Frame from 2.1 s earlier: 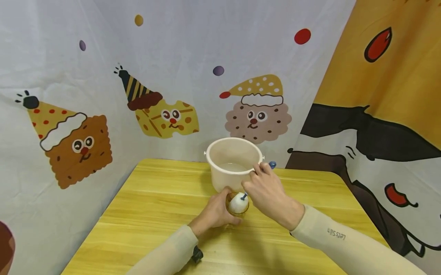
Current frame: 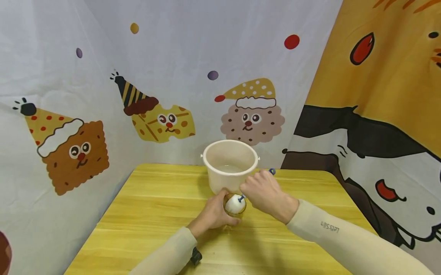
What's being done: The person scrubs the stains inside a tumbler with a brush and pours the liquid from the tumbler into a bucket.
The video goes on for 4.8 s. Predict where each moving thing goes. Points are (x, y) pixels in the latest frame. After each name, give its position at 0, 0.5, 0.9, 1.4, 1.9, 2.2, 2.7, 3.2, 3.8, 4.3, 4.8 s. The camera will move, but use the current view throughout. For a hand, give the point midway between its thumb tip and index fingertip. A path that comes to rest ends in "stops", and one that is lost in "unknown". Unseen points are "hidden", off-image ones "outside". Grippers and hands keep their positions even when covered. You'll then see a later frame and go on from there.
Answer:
sponge brush with blue handle: (249, 193) (247, 197) (245, 197) (246, 192) (249, 192) (251, 192) (257, 193) (258, 197) (260, 196) (258, 195) (249, 199)
right hand: (258, 191) (255, 193) (253, 197) (254, 193) (254, 196) (257, 195) (260, 195) (266, 199) (267, 199) (262, 198) (259, 197)

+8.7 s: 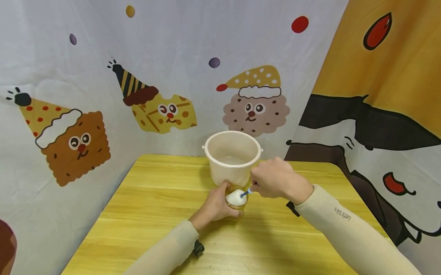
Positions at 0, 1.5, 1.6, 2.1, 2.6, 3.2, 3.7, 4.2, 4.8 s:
sponge brush with blue handle: (251, 189) (263, 188) (265, 192) (263, 206) (264, 197) (264, 199) (264, 193) (267, 189) (278, 193)
right hand: (259, 193) (273, 192) (274, 194) (274, 208) (274, 200) (273, 203) (272, 195) (275, 192) (288, 199)

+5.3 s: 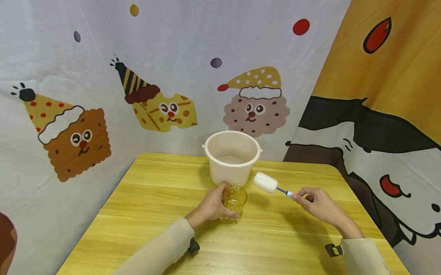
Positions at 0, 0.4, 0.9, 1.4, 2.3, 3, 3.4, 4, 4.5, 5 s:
left hand: (237, 202) (237, 201) (237, 201) (237, 200) (231, 203) (205, 193) (192, 186) (188, 185) (190, 187) (191, 190)
right hand: (295, 201) (299, 204) (299, 203) (297, 206) (297, 205) (295, 193) (293, 192) (287, 194) stops

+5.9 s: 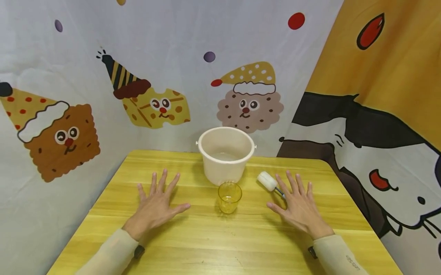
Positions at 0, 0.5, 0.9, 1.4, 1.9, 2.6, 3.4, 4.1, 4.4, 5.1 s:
clear yellow tumbler: (229, 197) (229, 197) (229, 197) (229, 197) (229, 197) (228, 197) (222, 184) (214, 158) (212, 147) (210, 134)
left hand: (184, 189) (192, 191) (201, 193) (217, 196) (228, 198) (231, 197) (226, 184) (217, 158) (217, 148) (215, 135)
right hand: (274, 190) (266, 179) (260, 163) (251, 148) (243, 142) (245, 143) unknown

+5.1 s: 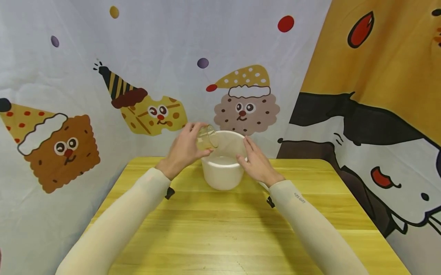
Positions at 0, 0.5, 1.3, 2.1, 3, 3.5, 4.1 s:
clear yellow tumbler: (207, 138) (209, 142) (216, 142) (208, 141) (214, 185) (221, 201) (221, 202)
left hand: (211, 138) (215, 143) (220, 143) (211, 139) (218, 185) (223, 199) (224, 200)

